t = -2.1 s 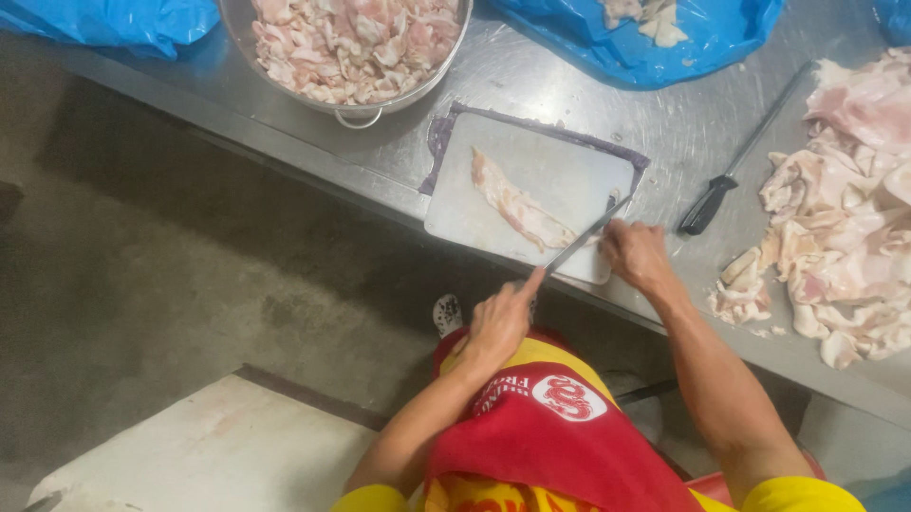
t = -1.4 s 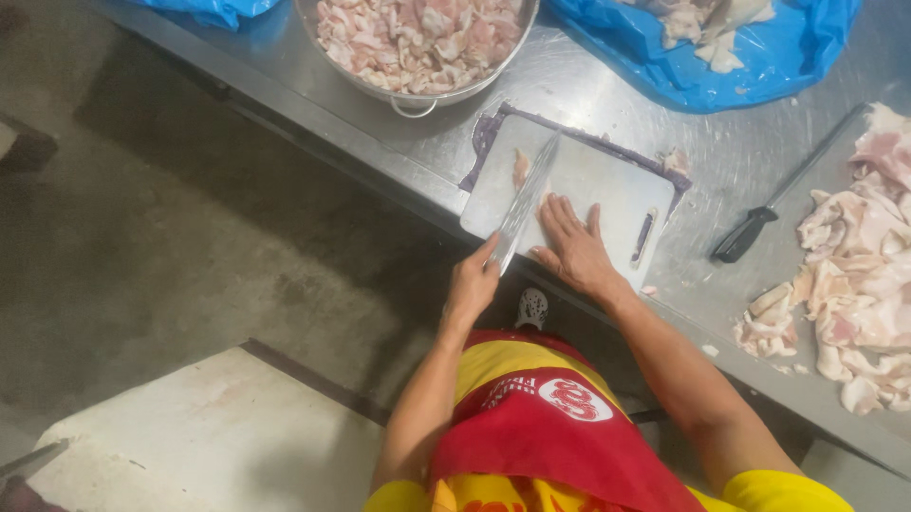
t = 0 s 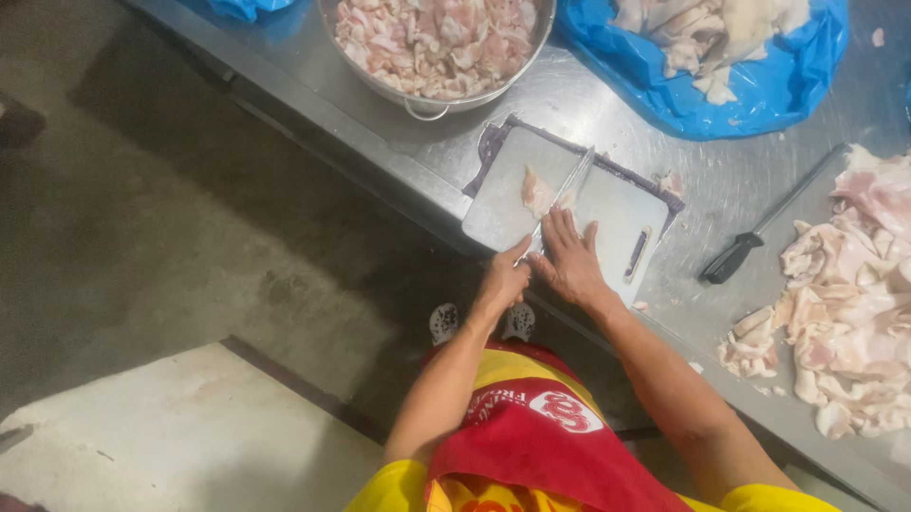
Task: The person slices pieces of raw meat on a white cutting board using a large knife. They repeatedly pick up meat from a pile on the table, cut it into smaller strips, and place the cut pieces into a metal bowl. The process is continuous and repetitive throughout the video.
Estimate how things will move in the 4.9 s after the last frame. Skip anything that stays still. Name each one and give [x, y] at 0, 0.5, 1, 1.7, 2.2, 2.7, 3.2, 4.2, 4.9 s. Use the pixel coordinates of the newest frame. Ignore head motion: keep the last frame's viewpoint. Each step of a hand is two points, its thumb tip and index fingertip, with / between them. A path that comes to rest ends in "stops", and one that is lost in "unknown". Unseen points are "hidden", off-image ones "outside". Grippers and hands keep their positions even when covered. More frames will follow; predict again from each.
large kitchen knife: [551, 213] [523, 259] [490, 332] [570, 265] [489, 268] [462, 265] [471, 215] [553, 238] [499, 335]
pale tapered meat strip: [539, 199] [532, 197] [552, 215] [549, 215] [549, 215] [554, 224] [532, 177] [541, 189] [566, 183]
left hand: [523, 268]/[529, 238] [506, 288]/[512, 259] [454, 381]/[457, 347] [535, 297]/[546, 266] [456, 325]/[457, 292] [448, 331]/[438, 298] [469, 290]/[452, 251] [524, 292]/[526, 259] [458, 382]/[466, 344]
right hand: [533, 256]/[549, 214] [539, 204]/[577, 175] [577, 232]/[582, 207] [594, 235]/[594, 221] [639, 187]/[646, 182] [550, 204]/[547, 174] [581, 250]/[579, 247] [546, 271]/[562, 233] [590, 251]/[596, 243]

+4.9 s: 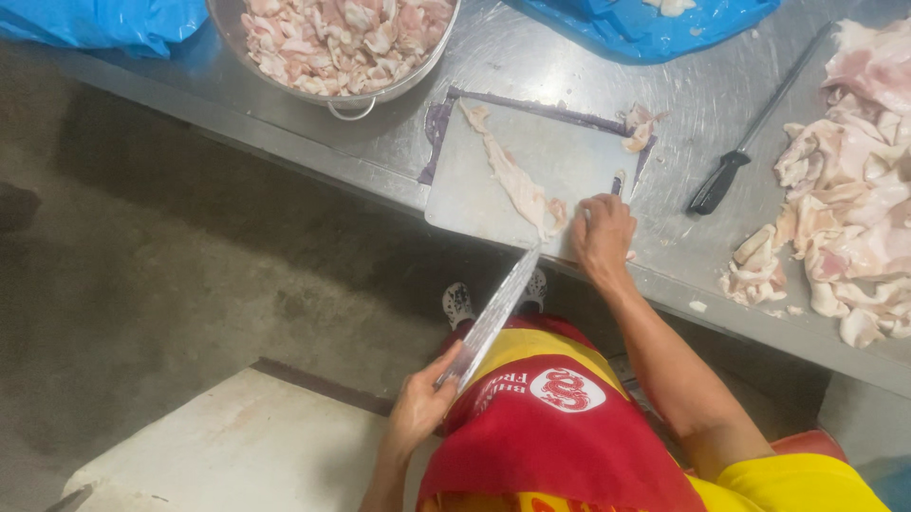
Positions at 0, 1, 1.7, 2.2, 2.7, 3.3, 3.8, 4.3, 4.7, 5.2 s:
large kitchen knife: [488, 324] [524, 255] [495, 247] [464, 253] [452, 253] [433, 248] [420, 246] [454, 245] [442, 241] [478, 224]
pale tapered meat strip: [514, 176] [514, 176] [514, 176] [514, 176] [509, 148] hidden hidden hidden hidden hidden
fatty meat strip with pink patches: [756, 267] [756, 267] [756, 267] [756, 267] [756, 267] [756, 267] [770, 248] [825, 96] [540, 158] [545, 156]
small clump of meat scraps: [639, 128] [679, 94] hidden hidden hidden hidden hidden hidden hidden hidden
thin meat trimming: [559, 215] [583, 178] [574, 180] hidden hidden hidden hidden hidden hidden hidden
left hand: [453, 378]/[457, 338] [494, 318]/[490, 286] [480, 313]/[469, 279] [464, 313]/[446, 283] [455, 308]/[438, 280] [433, 308]/[414, 277] [426, 303]/[404, 272] [449, 304]/[434, 275] [443, 311]/[426, 281] [464, 273]/[456, 243]
right hand: [575, 217]/[580, 208] [633, 137]/[633, 110] [588, 186]/[581, 178] outside [515, 164]/[518, 157] [692, 136]/[698, 123] [707, 266]/[733, 254] [722, 137]/[728, 121] [589, 185]/[584, 181] [702, 181]/[709, 167]

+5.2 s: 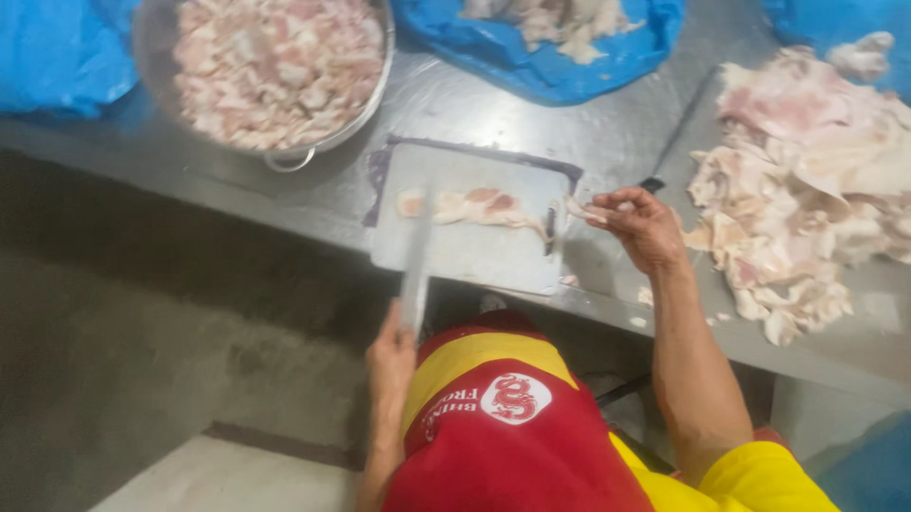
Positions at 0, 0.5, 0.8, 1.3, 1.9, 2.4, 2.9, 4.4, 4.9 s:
large kitchen knife: [416, 273] [387, 280] [449, 296] [377, 305] [379, 304] [365, 270] [415, 282] [428, 308] [452, 260]
fatty meat strip with pink patches: [470, 208] [470, 208] [470, 208] [470, 208] [438, 207] [428, 192] [437, 207] [416, 211] [410, 208]
thin sliver of fat: [587, 212] [536, 237] [492, 247] [576, 191] hidden hidden hidden hidden hidden
left hand: [406, 323]/[396, 294] [387, 338]/[373, 311] [418, 355]/[413, 325] [371, 373]/[358, 344] [382, 371]/[366, 343] [380, 344]/[360, 315] [410, 349]/[396, 318] [417, 356]/[413, 320] [443, 292]/[442, 255]
right hand: [612, 214]/[616, 201] [562, 238]/[564, 221] [498, 251]/[506, 247] [570, 150]/[574, 149] [456, 200]/[468, 195] [460, 204]/[458, 186] [519, 253]/[515, 239] [456, 220]/[461, 215] [461, 220]/[460, 213]

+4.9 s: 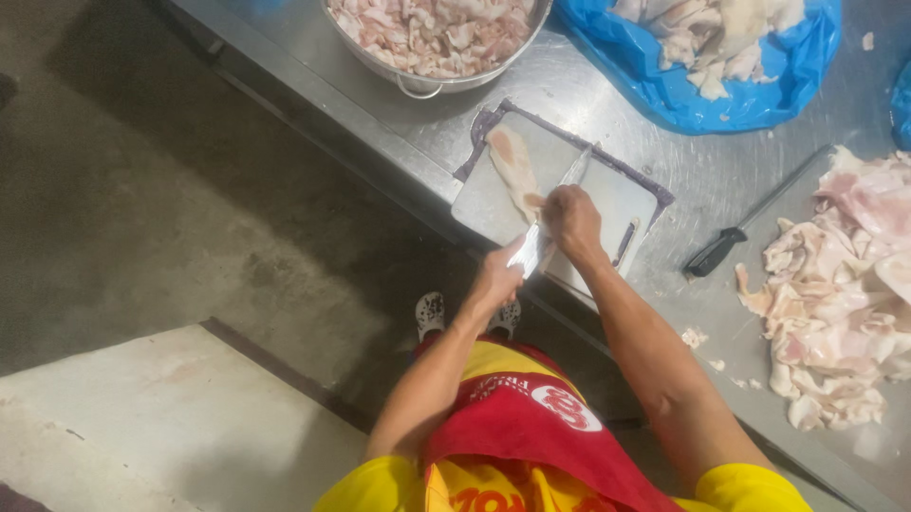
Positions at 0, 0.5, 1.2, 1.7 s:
large kitchen knife: [535, 242] [509, 305] [594, 230] [509, 206]
fatty meat strip with pink patches: [518, 178] [537, 186] [537, 186] [508, 170]
small pink meat piece: hidden [581, 213] [599, 238] [575, 230]
left hand: [518, 268]/[526, 234] [462, 351]/[474, 319] [555, 272]/[571, 247] [469, 257]/[482, 221]
right hand: [549, 208]/[551, 201] [600, 201]/[602, 205] [619, 236]/[614, 226] [591, 226]/[592, 219]

